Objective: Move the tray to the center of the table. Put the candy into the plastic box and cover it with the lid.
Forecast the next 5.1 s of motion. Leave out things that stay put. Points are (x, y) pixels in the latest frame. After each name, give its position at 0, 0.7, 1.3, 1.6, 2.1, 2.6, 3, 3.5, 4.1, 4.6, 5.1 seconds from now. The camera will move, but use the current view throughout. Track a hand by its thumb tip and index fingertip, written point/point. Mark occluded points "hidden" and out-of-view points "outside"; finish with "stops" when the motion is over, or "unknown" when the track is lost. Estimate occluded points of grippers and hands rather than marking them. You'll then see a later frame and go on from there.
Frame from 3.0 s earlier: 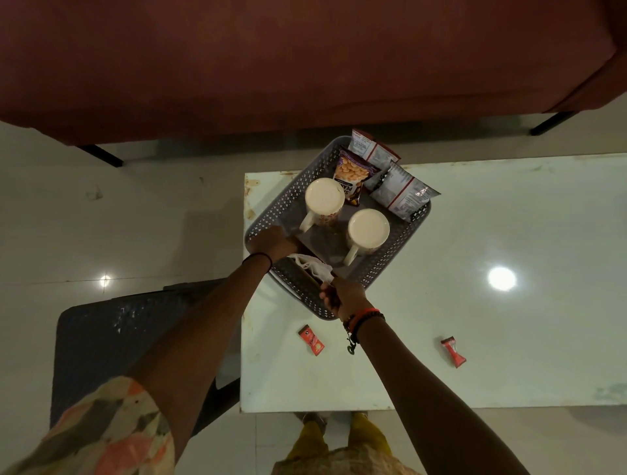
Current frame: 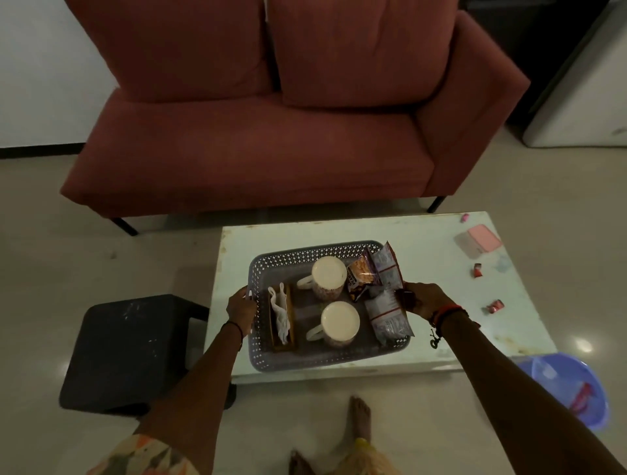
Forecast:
gray perforated plastic tray: (328, 307) (399, 287) (375, 262) (367, 259) stops
brown wicker tissue holder: (282, 315) (358, 294) (345, 269) (337, 267) stops
clear plastic box: (475, 244) (475, 244) (475, 244) (475, 244) (475, 244) (475, 244) (475, 244) (475, 244) (480, 241) (479, 242) (471, 262)
pink plastic lid: (484, 238) (484, 238) (484, 238) (484, 238) (484, 238) (484, 238) (484, 238) (484, 238) (483, 238) (481, 240) (472, 260)
left hand: (255, 301)/(258, 290) (345, 278)/(342, 272) (333, 260)/(329, 250) (323, 258)/(321, 248) (324, 255)/(318, 248) (323, 255)/(318, 251) (336, 249)/(329, 243) (433, 249)/(434, 241) (476, 235)/(462, 230) (473, 234)/(465, 235) (478, 272)/(474, 276)
right hand: (402, 286)/(398, 289) (463, 272)/(456, 275) (431, 252)/(429, 255) (418, 252)/(414, 255) (417, 246)/(417, 247) (422, 252)/(419, 259) (438, 257)/(434, 257) (476, 251)/(476, 251) (495, 238)/(499, 237) (505, 241)/(497, 239) (476, 244)/(470, 243)

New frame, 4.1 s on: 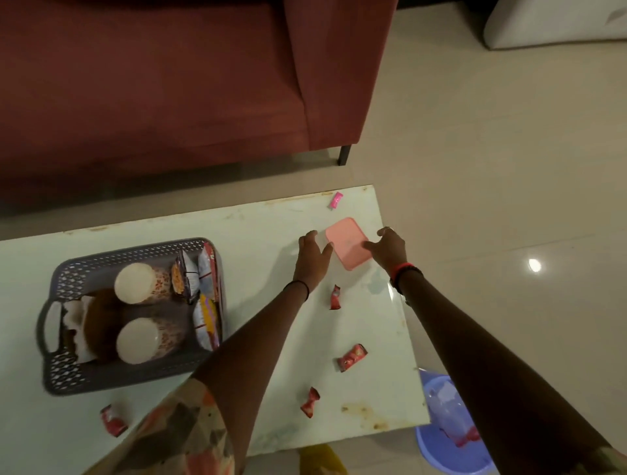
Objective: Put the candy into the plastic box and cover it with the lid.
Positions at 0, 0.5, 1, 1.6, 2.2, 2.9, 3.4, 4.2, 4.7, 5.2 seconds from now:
clear plastic box: (346, 247) (344, 249) (309, 300) (292, 338) stops
pink plastic lid: (349, 243) (346, 246) (311, 297) (295, 337) (296, 335) (297, 337) (276, 328) (273, 279) stops
red wrapped candy: (311, 402) (311, 402) (311, 402) (311, 402) (311, 402) (311, 402) (311, 402) (311, 402) (311, 402) (319, 392)
left hand: (330, 244)/(315, 232) (327, 243)/(319, 240) (308, 326)/(304, 330) (302, 366)/(293, 381) (284, 364)/(271, 328) (285, 361)/(277, 334) (258, 394)/(252, 358) (270, 415)/(268, 387) (318, 407)/(301, 396) (321, 396)/(313, 382)
right hand: (366, 244)/(377, 236) (380, 249)/(372, 241) (318, 269)/(312, 264) (297, 304)/(290, 298) (310, 325)/(313, 311) (312, 330)/(316, 314) (286, 320)/(294, 313) (314, 295)/(309, 296) (344, 355)/(364, 347) (355, 364)/(359, 346)

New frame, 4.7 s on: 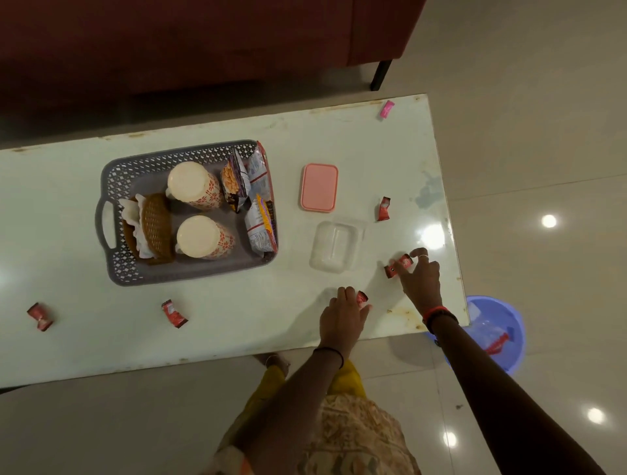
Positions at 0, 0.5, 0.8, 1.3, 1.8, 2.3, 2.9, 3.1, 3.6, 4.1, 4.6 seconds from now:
red wrapped candy: (362, 299) (369, 293) (349, 238) (343, 229) stops
red wrapped candy: (398, 265) (402, 265) (402, 261) (367, 233) (349, 252) stops
red wrapped candy: (384, 209) (384, 209) (384, 209) (384, 209) (384, 207) (391, 207) (407, 207) (389, 209) (357, 233) (332, 246) hidden
pink wrapped candy: (387, 110) (387, 110) (387, 110) (387, 110) (387, 110) (388, 108) (365, 169) (347, 225) (337, 256) stops
left hand: (370, 304)/(351, 297) (374, 294)/(365, 283) (357, 242)/(346, 233) (348, 215)/(336, 203) (365, 139)/(360, 135) (392, 108)/(384, 99) (369, 171)/(363, 170) (356, 225)/(351, 220) (333, 262)/(325, 251) (176, 337)/(177, 330) (36, 332)/(25, 328)
right hand: (394, 262)/(411, 256) (402, 272)/(407, 256) (402, 265)/(410, 248) (364, 229)/(370, 226) (383, 207)/(387, 193) (394, 212)/(391, 193) (403, 207)/(403, 205) (386, 209)/(385, 208) (354, 229)/(352, 221) (252, 294)/(245, 289) (167, 321)/(163, 301)

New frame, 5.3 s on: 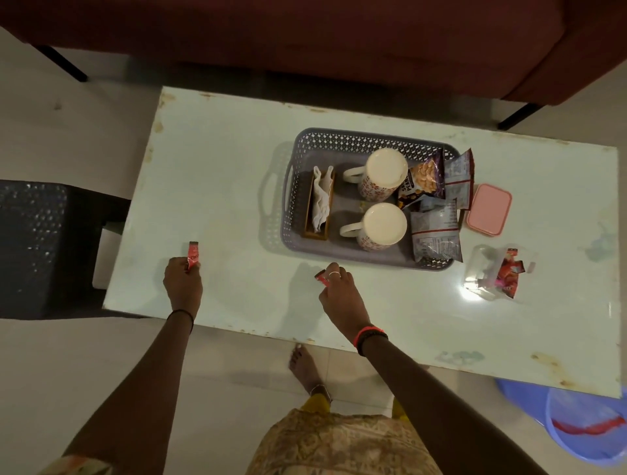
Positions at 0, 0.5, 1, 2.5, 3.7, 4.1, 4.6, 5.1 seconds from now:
pink plastic lid: (488, 210) (488, 210) (488, 210) (493, 209) (544, 260) (532, 265) (512, 268) (513, 269)
red wrapped candy: (193, 256) (351, 305) (512, 279) hidden hidden hidden hidden hidden
red wrapped candy: (322, 277) (411, 259) (553, 254) hidden hidden hidden hidden hidden
left hand: (197, 265)/(196, 269) (350, 314)/(350, 307) (518, 283)/(510, 276) (495, 252)/(489, 253) (493, 266)/(493, 253) (493, 266)/(489, 253) (499, 270)/(495, 250) (506, 285)/(507, 240)
right hand: (332, 288)/(325, 272) (407, 264)/(408, 258) (566, 258)/(564, 259) (512, 209)/(530, 200) (550, 271)/(554, 247) (524, 269)/(531, 253) (534, 275)/(531, 250) (539, 259)/(527, 254)

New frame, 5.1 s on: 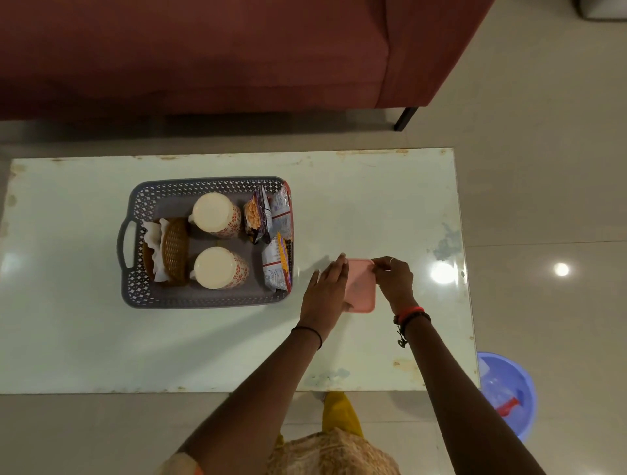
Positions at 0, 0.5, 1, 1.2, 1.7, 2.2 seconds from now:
clear plastic box: (355, 288) (354, 288) (354, 290) (355, 290) (330, 264) (311, 249)
pink plastic lid: (358, 285) (356, 286) (356, 287) (356, 287) (331, 262) (312, 246)
left hand: (349, 302)/(344, 259) (344, 296)/(334, 260) (331, 295)/(333, 300) (334, 295)/(333, 305) (318, 300)/(329, 307) (306, 315)/(317, 326)
right hand: (378, 271)/(371, 267) (371, 279)/(377, 276) (373, 317)/(374, 304) (372, 315)/(374, 304) (346, 284)/(346, 271) (335, 258)/(333, 256)

